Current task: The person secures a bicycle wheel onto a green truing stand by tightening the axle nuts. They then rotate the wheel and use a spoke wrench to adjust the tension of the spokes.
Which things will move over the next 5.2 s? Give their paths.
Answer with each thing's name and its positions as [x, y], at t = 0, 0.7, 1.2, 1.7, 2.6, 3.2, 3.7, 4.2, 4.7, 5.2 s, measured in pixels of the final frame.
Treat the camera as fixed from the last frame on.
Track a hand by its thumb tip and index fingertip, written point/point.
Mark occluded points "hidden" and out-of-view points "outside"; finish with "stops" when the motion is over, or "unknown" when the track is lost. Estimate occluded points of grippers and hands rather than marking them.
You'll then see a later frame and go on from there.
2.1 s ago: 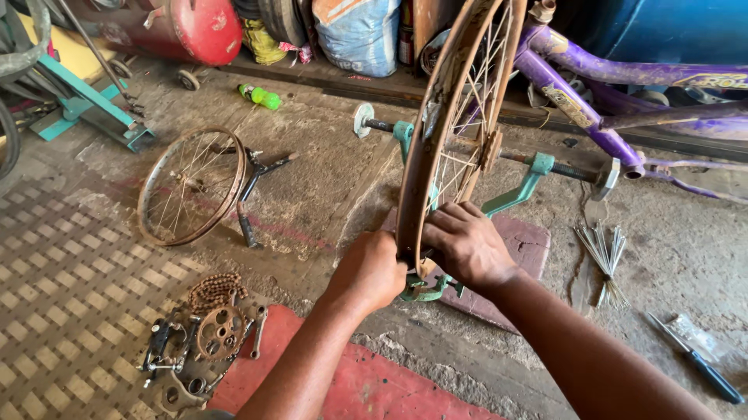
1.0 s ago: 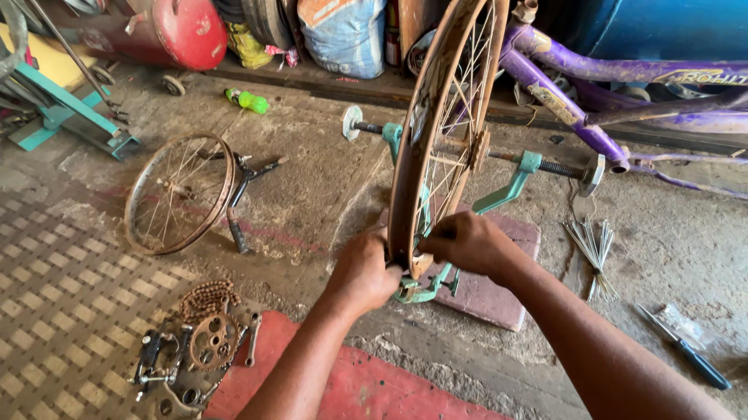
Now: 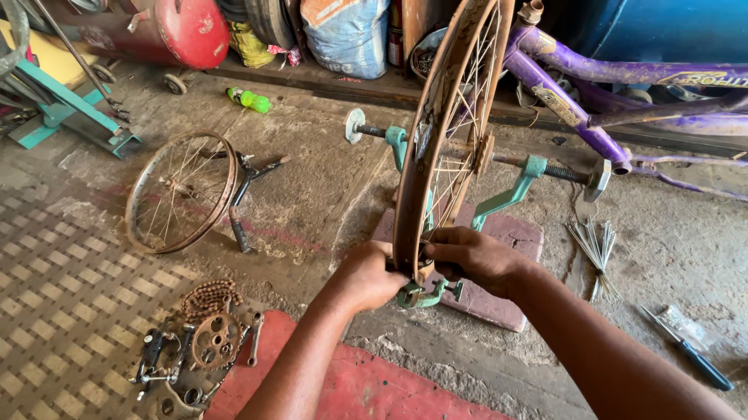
small metal spoke wrench: [423, 249] [427, 251] [430, 253] [427, 248] [444, 239] [427, 243] [428, 247] [428, 250] [429, 254] [429, 257]
left hand: [414, 274]/[410, 272] [410, 261]/[416, 256] [397, 261]/[406, 253] [401, 268]/[398, 266] [402, 270]/[391, 267] [400, 273]/[395, 266] [400, 271]/[391, 266] [402, 271]/[392, 265] [402, 272]/[392, 268] [394, 271]/[388, 270]
right hand: [428, 252]/[413, 249] [426, 232]/[454, 257] [425, 239]/[423, 250] [434, 240]/[430, 240] [452, 237]/[448, 225] [434, 242]/[432, 244] [429, 242]/[418, 243] [425, 253]/[417, 244] [424, 245]/[436, 257] [428, 255]/[414, 246]

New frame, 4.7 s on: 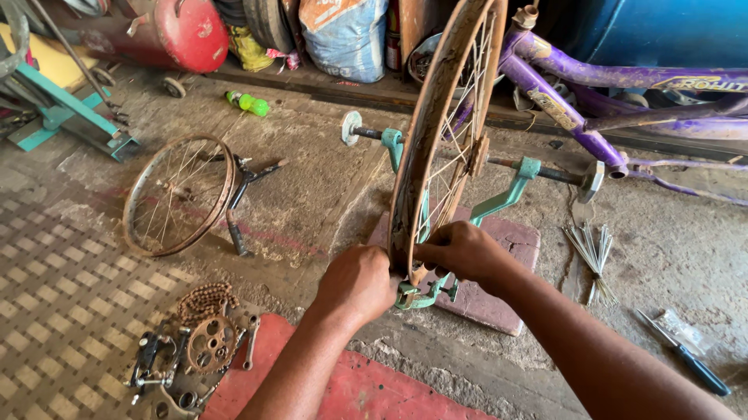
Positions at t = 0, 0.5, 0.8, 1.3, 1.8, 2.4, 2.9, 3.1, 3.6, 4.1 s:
rusty spoked bicycle wheel with sprocket: [449, 135] [445, 134] [446, 136] [444, 132] [438, 128] stops
small metal spoke wrench: [420, 259] [420, 263] hidden hidden hidden [393, 240] [394, 240] [392, 241] [398, 237] [404, 234]
left hand: [394, 277]/[384, 274] [386, 277]/[380, 276] [391, 276]/[382, 276] [397, 278]/[390, 278] [366, 258]/[363, 253] [366, 259]/[360, 258] [367, 256]/[364, 253] [366, 255]/[364, 253] [369, 251]/[372, 246] [370, 254]/[367, 252]
right hand: [415, 251]/[427, 263] [419, 261]/[406, 252] [413, 250]/[426, 254] [424, 257]/[425, 246] [390, 234]/[409, 246] [398, 239]/[392, 232] [403, 228]/[400, 233] [392, 232]/[410, 244] [387, 235]/[409, 252] [413, 230]/[411, 224]

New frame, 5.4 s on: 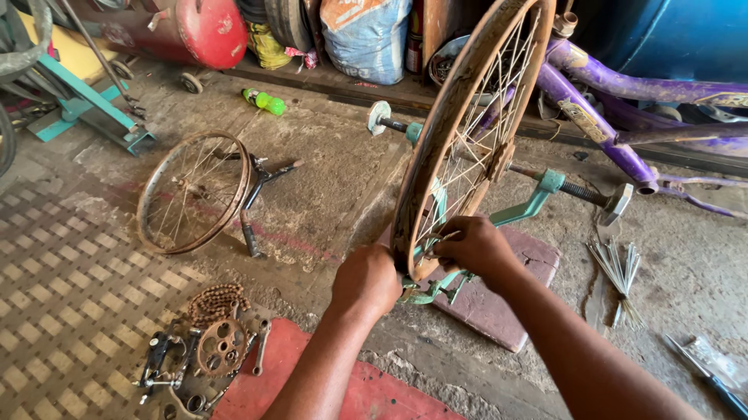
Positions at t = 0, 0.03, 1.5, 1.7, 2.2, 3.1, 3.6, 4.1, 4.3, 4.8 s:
small metal spoke wrench: [428, 246] [430, 246] [426, 257] [425, 255] [430, 256] [425, 253] [458, 233] hidden hidden hidden
left hand: [393, 272]/[388, 273] [393, 273]/[387, 273] [393, 274]/[392, 272] [396, 272]/[395, 273] [397, 273]/[391, 274] [397, 273]/[391, 274] [401, 236]/[388, 238] [386, 298]/[384, 285] [395, 283]/[391, 271] [407, 280]/[400, 272]
right hand: [437, 247]/[437, 238] [438, 246]/[440, 237] [430, 253]/[428, 246] [433, 249]/[434, 242] [443, 246]/[437, 243] [428, 258]/[423, 250] [460, 235]/[461, 223] [467, 248]/[463, 240] [464, 255]/[460, 249] [460, 257]/[458, 251]

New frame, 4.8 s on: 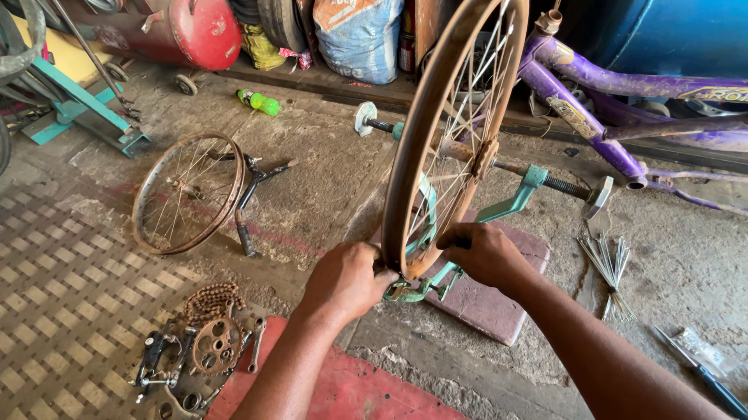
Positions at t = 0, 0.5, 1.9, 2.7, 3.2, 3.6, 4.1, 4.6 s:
left hand: [393, 277]/[386, 269] [384, 250]/[375, 250] [383, 247]/[379, 241] [379, 266]/[375, 260] [388, 281]/[381, 278] stops
right hand: [446, 254]/[444, 248] [446, 304]/[444, 303] [448, 300]/[442, 296] [453, 264]/[449, 252] [421, 247]/[417, 239] [414, 246]/[415, 246] [409, 254]/[420, 254] [411, 256]/[405, 242]

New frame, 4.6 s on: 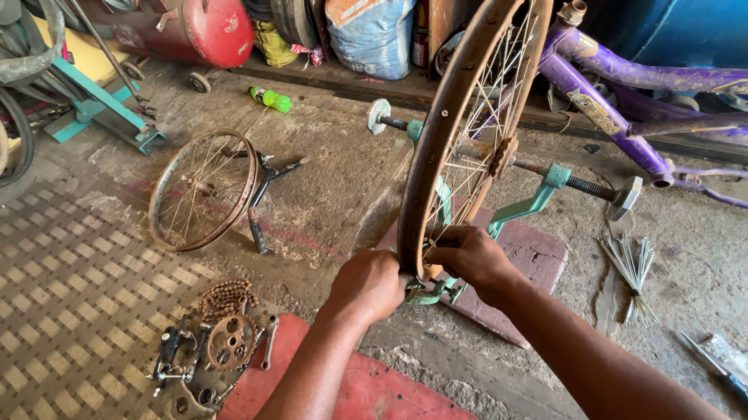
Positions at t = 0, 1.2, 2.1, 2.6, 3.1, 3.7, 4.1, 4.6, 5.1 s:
left hand: [405, 277]/[394, 278] [404, 279]/[395, 276] [407, 277]/[399, 274] [406, 276]/[398, 278] [400, 274]/[396, 272] [403, 277]/[396, 277] [420, 272]/[402, 279] [414, 274]/[406, 274] [402, 264]/[400, 259]
right hand: [428, 255]/[422, 240] [447, 261]/[445, 250] [434, 257]/[441, 254] [441, 259]/[435, 237] [451, 246]/[444, 239] [444, 254]/[435, 253] [438, 255]/[430, 259] [427, 253]/[436, 262] [463, 249]/[453, 246]

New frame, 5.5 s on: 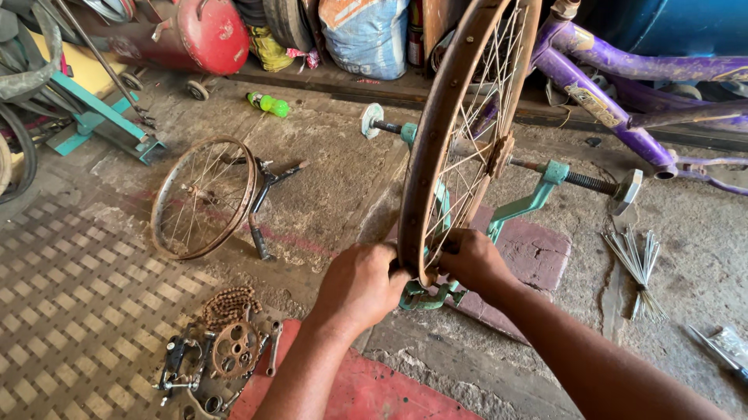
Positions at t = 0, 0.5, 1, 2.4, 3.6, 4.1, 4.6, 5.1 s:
left hand: [407, 273]/[404, 270] [406, 279]/[402, 273] [410, 277]/[403, 271] [409, 250]/[400, 250] [414, 270]/[418, 259] [414, 269]/[410, 256] [415, 272]/[408, 262] [405, 275]/[402, 280]
right hand: [437, 256]/[432, 249] [435, 263]/[425, 254] [450, 253]/[453, 254] [443, 253]/[433, 247] [444, 261]/[422, 233] [442, 260]/[426, 236] [437, 255]/[442, 248] [438, 255]/[440, 251]

